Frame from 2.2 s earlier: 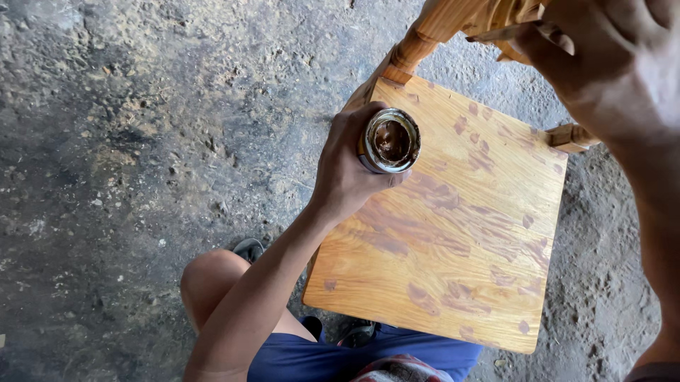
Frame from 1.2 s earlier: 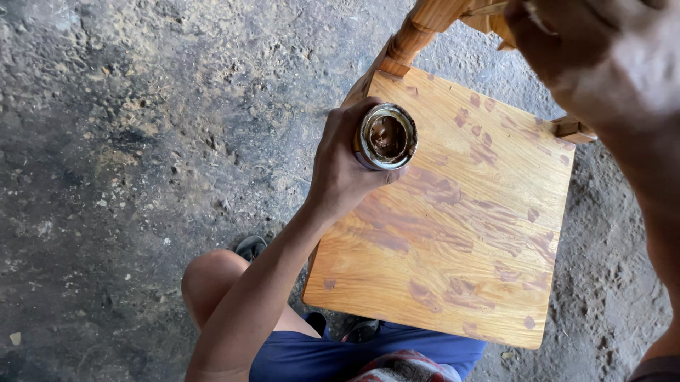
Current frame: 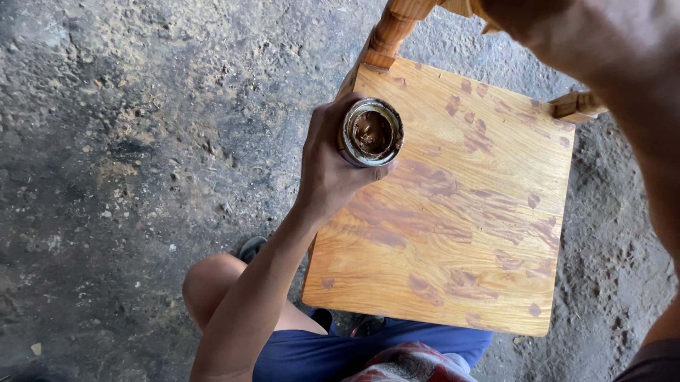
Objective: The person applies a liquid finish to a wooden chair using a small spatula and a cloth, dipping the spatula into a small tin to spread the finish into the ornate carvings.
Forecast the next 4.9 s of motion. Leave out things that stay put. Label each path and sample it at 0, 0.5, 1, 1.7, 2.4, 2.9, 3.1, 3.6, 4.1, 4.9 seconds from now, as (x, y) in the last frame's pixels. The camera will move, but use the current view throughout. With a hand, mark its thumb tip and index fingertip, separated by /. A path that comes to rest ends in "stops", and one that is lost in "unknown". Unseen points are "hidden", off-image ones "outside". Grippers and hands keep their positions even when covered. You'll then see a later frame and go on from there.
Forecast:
small knife-like metal spatula: hidden outside (502, 18) (499, 39) (513, 40) (530, 38) (527, 37) (509, 38) (465, 133) (503, 41)
left hand: (390, 162)/(364, 100) (392, 161)/(362, 99) (392, 163)/(362, 100) (392, 162)/(362, 101) (396, 166)/(368, 104) (397, 167)/(369, 104) (396, 167)/(367, 105) (400, 165)/(368, 106) (397, 164)/(366, 105) (404, 170)/(377, 110)

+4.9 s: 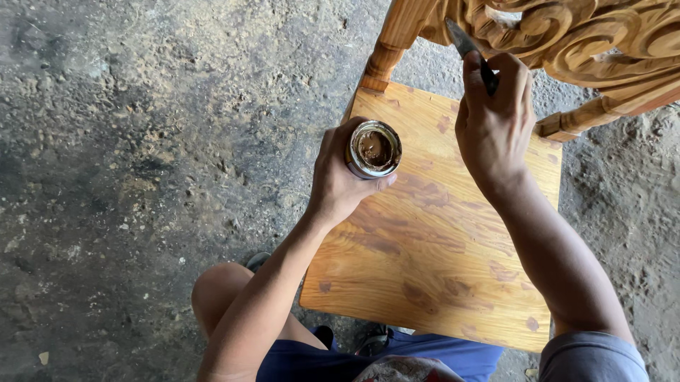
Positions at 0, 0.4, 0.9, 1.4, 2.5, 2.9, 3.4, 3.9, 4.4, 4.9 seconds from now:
small open tin of brown finish: (373, 150) (370, 149) (373, 150) (373, 151) (385, 156) (395, 168) (394, 161) (385, 149) stops
small knife-like metal spatula: (478, 64) (491, 54) (470, 63) (473, 55) (484, 166) (486, 174) (513, 159) (522, 82) (540, 90) (533, 86)
left hand: (395, 178)/(369, 123) (391, 176)/(365, 122) (394, 177)/(367, 122) (396, 178)/(370, 123) (404, 182)/(382, 128) (407, 191)/(392, 134) (402, 189)/(383, 135) (406, 180)/(383, 129) stops
right hand: (478, 77)/(474, 50) (488, 68)/(481, 47) (469, 77)/(464, 54) (477, 76)/(470, 49) (482, 177)/(476, 157) (454, 177)/(449, 163) (494, 165)/(493, 150) (525, 95)/(514, 83) (524, 91)/(510, 75) (519, 88)/(506, 74)

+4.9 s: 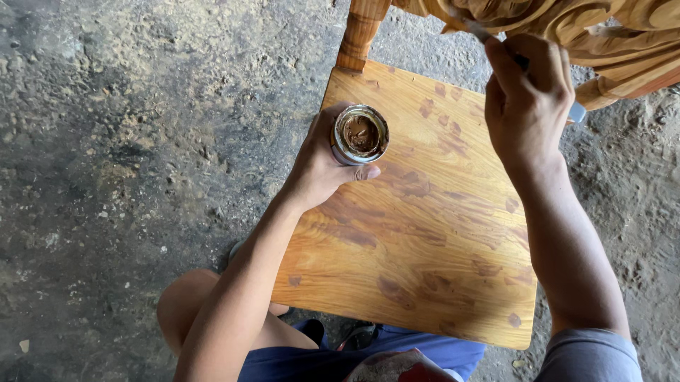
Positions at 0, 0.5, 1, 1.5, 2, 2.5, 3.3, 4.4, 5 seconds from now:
small open tin of brown finish: (359, 135) (359, 134) (359, 134) (361, 135) (359, 136) (360, 136) (358, 134) (364, 120) (367, 125)
small knife-like metal spatula: (521, 64) (524, 59) (534, 59) (548, 54) (544, 55) (548, 61) (537, 103) (504, 86) (516, 43)
left hand: (380, 173)/(355, 108) (381, 174)/(355, 110) (381, 175)/(356, 109) (383, 174)/(357, 110) (382, 175)/(356, 110) (381, 174)/(356, 111) (380, 174)/(359, 112) (380, 159)/(365, 93) (377, 164)/(372, 96)
right hand: (506, 66)/(490, 49) (516, 68)/(491, 49) (520, 59)/(499, 45) (528, 57)/(503, 46) (517, 56)/(502, 54) (519, 61)/(499, 55) (537, 106)/(541, 89) (509, 80)/(515, 62) (508, 56)/(524, 12)

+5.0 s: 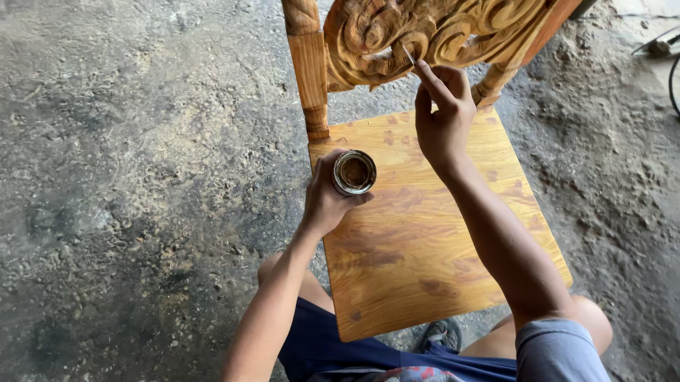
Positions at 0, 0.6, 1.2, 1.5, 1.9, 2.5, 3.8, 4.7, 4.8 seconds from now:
small knife-like metal spatula: (424, 77) (444, 86) (435, 81) (436, 85) (432, 79) (445, 56) (421, 43) (416, 166) (413, 166)
right hand: (424, 85)/(417, 60) (431, 85)/(427, 60) (422, 81)/(412, 60) (425, 86)/(411, 63) (423, 79)/(411, 68) (408, 61)/(401, 54) (416, 57)/(404, 48) (392, 172)/(386, 170) (388, 176)/(376, 171)

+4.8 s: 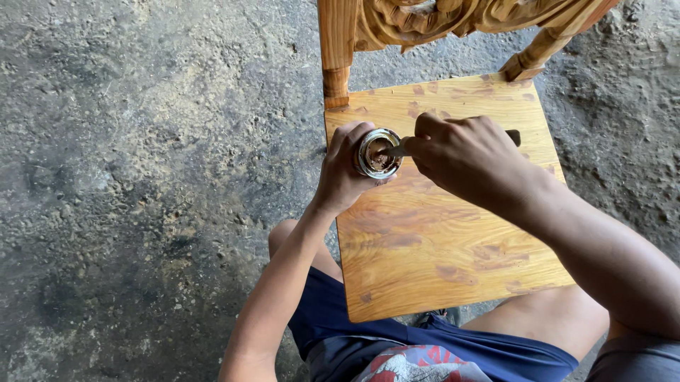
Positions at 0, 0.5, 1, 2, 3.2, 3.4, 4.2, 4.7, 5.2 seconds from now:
small open tin of brown finish: (378, 154) (374, 144) stops
small knife-like metal spatula: (448, 144) (476, 92) (476, 50) (477, 37) (466, 45) (463, 37) (465, 36) (478, 43) (483, 35)
right hand: (419, 154)/(405, 147) (476, 82)/(482, 64) (466, 58)/(478, 35) (471, 49)/(482, 24) (453, 57)/(472, 28) (447, 55)/(468, 26) (451, 50)/(469, 15) (475, 54)/(486, 24) (480, 43)/(488, 14)

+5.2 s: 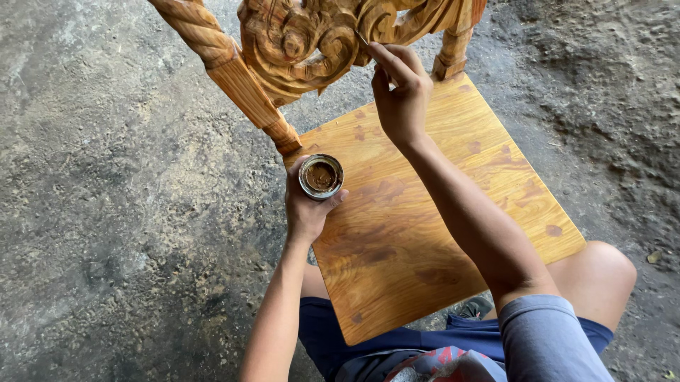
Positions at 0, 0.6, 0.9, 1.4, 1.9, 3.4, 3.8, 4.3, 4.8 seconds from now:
small open tin of brown finish: (320, 177) (321, 178) (322, 176) (320, 174) (317, 174) (318, 173) (375, 237) (242, 199) (205, 212)
small knife-like metal spatula: (377, 59) (387, 73) (415, 145) (459, 184) (503, 188) (533, 169) (545, 181) (348, 148) (322, 116)
left hand: (348, 193)/(310, 158) (347, 192)/(311, 159) (348, 191)/(311, 157) (348, 190)/(309, 158) (347, 188)/(306, 158) (350, 184)/(318, 165) (415, 261)/(355, 205) (274, 236)/(234, 172) (228, 246)/(207, 186)
right hand: (380, 66)/(371, 43) (384, 77)/(372, 59) (417, 150)/(403, 131) (456, 185)/(451, 160) (506, 191)/(501, 157) (537, 175)/(528, 152) (547, 180)/(536, 165) (352, 144)/(352, 137) (325, 117)/(332, 110)

